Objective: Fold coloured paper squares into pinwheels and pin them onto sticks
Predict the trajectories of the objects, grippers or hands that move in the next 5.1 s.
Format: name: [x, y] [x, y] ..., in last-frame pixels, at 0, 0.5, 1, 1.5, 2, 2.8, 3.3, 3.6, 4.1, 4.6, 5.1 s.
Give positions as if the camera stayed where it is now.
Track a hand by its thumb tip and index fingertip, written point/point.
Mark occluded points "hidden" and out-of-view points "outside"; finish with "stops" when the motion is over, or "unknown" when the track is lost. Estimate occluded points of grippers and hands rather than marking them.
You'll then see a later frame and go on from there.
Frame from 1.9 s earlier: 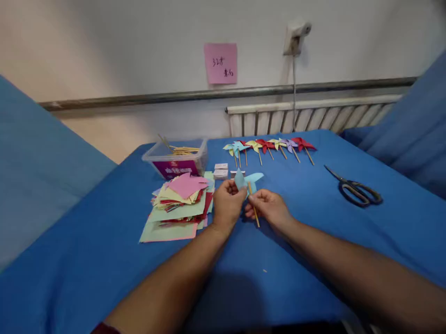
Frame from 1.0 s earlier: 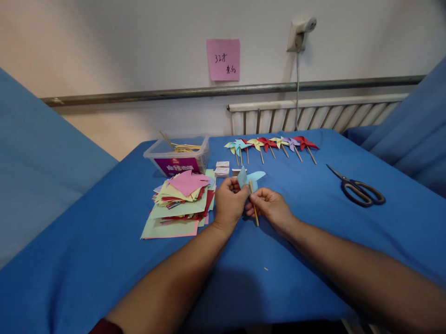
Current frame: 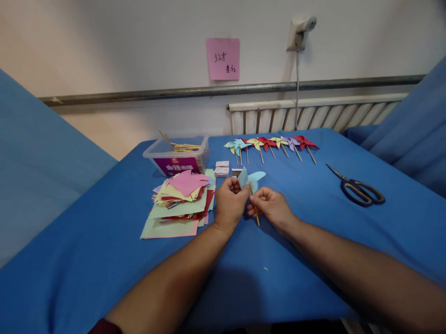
light blue paper pinwheel on a stick: [249, 184] [251, 183] [248, 181] [249, 179] [250, 180] [248, 184] [254, 190] stops
left hand: [249, 186]/[244, 187] [251, 188]/[247, 184] [252, 186]/[245, 182] [241, 180]/[245, 179] [243, 179]/[240, 179] [248, 182]/[244, 184] [257, 188]/[254, 185] [253, 187]/[251, 185] [256, 190]/[255, 187] stops
right hand: [248, 196]/[254, 201] [248, 194]/[255, 200] [248, 195]/[254, 198] [251, 188]/[255, 193] [250, 190]/[247, 197] [253, 188]/[254, 189] [260, 184]/[259, 185] [266, 175]/[260, 182] [265, 178]/[258, 179] [267, 175]/[266, 171] [263, 180]/[264, 172]

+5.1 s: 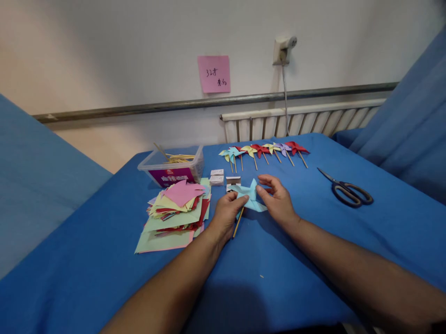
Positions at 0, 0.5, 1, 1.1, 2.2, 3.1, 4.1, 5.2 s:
light blue paper pinwheel on a stick: [249, 198] [243, 194] [243, 195] [242, 194] [246, 194] [252, 194] [251, 197] [240, 191]
left hand: [251, 196]/[248, 198] [245, 193]/[240, 192] [244, 193]/[239, 192] [244, 193]/[239, 192] [246, 193]/[242, 192] [248, 193]/[249, 193] [252, 196]/[249, 197] [241, 188]/[235, 194]
right hand: [257, 187]/[258, 179] [243, 205]/[249, 195] [243, 204]/[248, 199] [245, 202]/[249, 200] [250, 193]/[252, 197] [255, 191]/[254, 189] [254, 190]/[252, 197] [239, 211]/[244, 211]

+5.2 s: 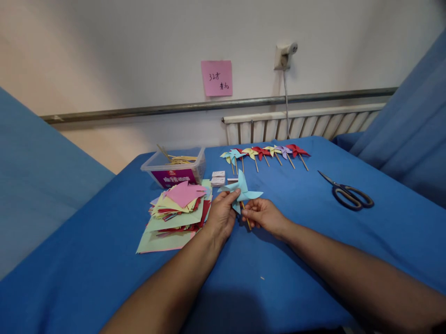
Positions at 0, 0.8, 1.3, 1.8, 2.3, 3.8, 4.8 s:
light blue paper pinwheel on a stick: [242, 193] [242, 192] [243, 191] [242, 192] [242, 193] [230, 187] [248, 155]
left hand: [242, 189]/[236, 195] [243, 191]/[238, 196] [241, 191]/[237, 195] [241, 190]/[236, 196] [241, 190]/[237, 193] [231, 187]/[226, 189] [238, 197]/[237, 193]
right hand: [240, 212]/[245, 213] [240, 212]/[245, 215] [243, 208]/[248, 212] [242, 210]/[246, 212] [241, 213]/[246, 214] [238, 215]/[246, 217] [250, 168]/[250, 174]

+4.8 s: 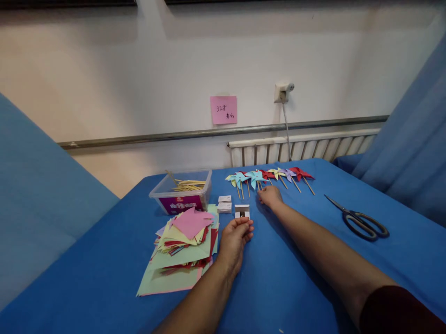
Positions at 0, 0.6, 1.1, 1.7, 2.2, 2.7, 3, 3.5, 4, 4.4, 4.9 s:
left hand: [250, 224]/[248, 220] [253, 226]/[251, 221] [254, 226]/[251, 221] [255, 225]/[252, 222] [258, 227]/[256, 224] [266, 243]/[268, 247] [252, 229]/[254, 228] [242, 223]/[244, 220] [244, 225]/[249, 218] [246, 225]/[248, 219] [244, 229]/[249, 221]
right hand: [258, 191]/[258, 197] [258, 187]/[257, 194] [256, 188]/[257, 194] [258, 193]/[258, 194] [257, 193]/[258, 195] [266, 225]/[259, 226] [257, 222]/[256, 226] [254, 225]/[253, 227] [258, 227]/[250, 219] [258, 229]/[249, 215] [256, 229]/[247, 217]

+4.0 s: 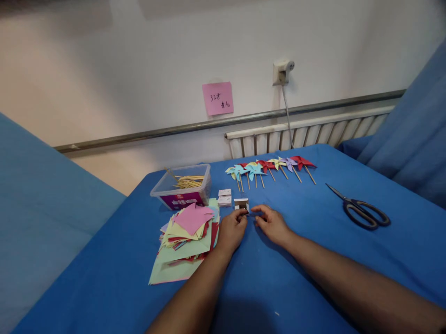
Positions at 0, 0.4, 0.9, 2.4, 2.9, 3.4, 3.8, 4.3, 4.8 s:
thin wooden stick: hidden hidden hidden hidden hidden hidden [208, 178] [253, 208] [252, 214]
left hand: [244, 218]/[248, 211] [245, 219]/[248, 212] [244, 222]/[248, 213] [194, 184]/[196, 185] unknown
right hand: [257, 219]/[250, 212] [257, 222]/[248, 208] [255, 222]/[246, 210] [255, 220]/[249, 216] [254, 219]/[248, 218] [253, 220]/[248, 220] [251, 217]/[246, 214] [252, 216]/[250, 219] [250, 223]/[257, 228]

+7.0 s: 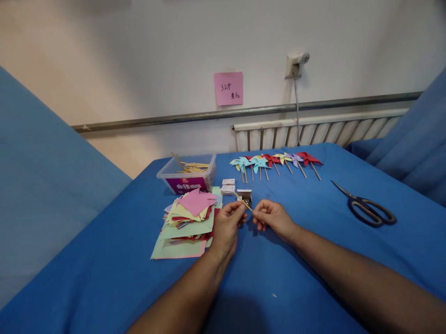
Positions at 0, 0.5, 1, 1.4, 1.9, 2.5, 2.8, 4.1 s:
thin wooden stick: [251, 209] [248, 216] [249, 217] [249, 217] [250, 222] [248, 227] stops
pink paper square: [197, 201] [197, 201] [197, 201] [197, 201] [197, 201] [203, 198] [204, 190] [253, 205]
left hand: [246, 206]/[243, 205] [248, 207]/[248, 208] [250, 209]/[249, 209] [252, 211]/[249, 210] [219, 202]/[220, 196] [204, 207]/[202, 200] [203, 195]/[203, 192] [243, 206]/[240, 214]
right hand: [252, 212]/[256, 215] [247, 221]/[251, 225] [247, 221]/[252, 224] [246, 221]/[252, 225] [252, 225]/[256, 231] [252, 226]/[252, 229] [251, 223]/[250, 225] [257, 204]/[252, 201]

